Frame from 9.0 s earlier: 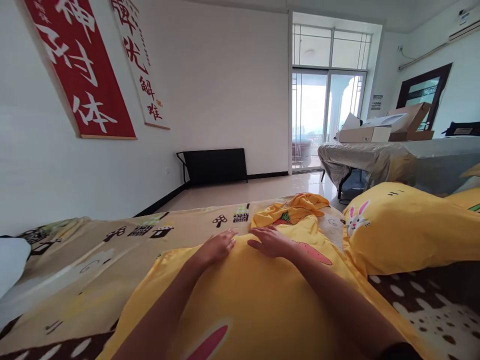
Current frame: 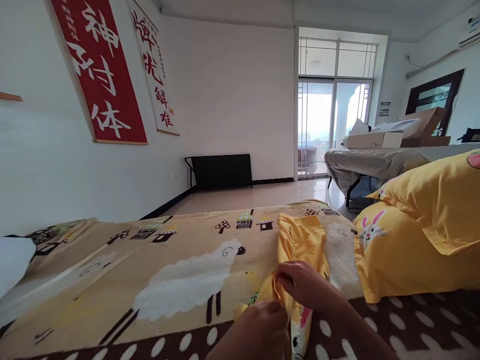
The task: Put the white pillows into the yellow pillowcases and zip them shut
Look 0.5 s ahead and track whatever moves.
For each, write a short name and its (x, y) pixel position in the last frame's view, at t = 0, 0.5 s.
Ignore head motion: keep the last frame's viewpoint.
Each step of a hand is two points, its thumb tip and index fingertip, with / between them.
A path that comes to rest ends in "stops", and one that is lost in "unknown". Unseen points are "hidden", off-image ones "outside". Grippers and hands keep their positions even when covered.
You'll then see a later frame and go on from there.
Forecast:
left hand: (280, 335)/(282, 340) (280, 338)/(276, 304)

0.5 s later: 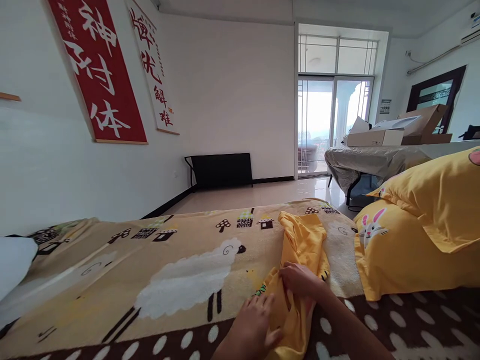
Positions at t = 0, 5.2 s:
empty yellow cartoon pillowcase: (299, 275) (237, 314)

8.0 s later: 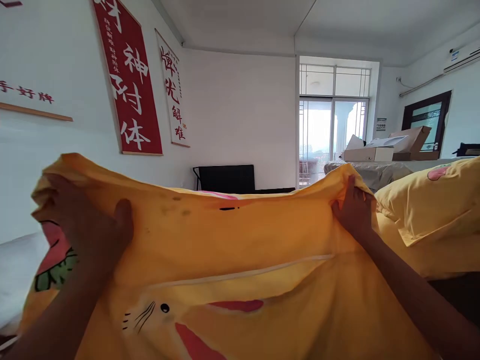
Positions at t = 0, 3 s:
empty yellow cartoon pillowcase: (221, 265) (264, 303)
left hand: (138, 199)/(54, 180) (177, 327)/(185, 321)
right hand: (337, 199)/(352, 176) (329, 295)/(323, 301)

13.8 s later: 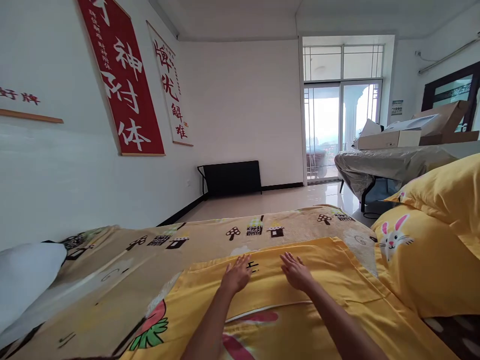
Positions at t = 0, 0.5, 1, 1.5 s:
empty yellow cartoon pillowcase: (266, 308) (266, 292) (268, 299) (266, 295)
left hand: (248, 269)/(248, 257) (211, 274)/(210, 264) (260, 256)/(260, 248) (208, 270)/(206, 262)
right hand: (285, 267)/(282, 256) (312, 255)/(312, 246) (272, 258)/(271, 251) (325, 251)/(323, 241)

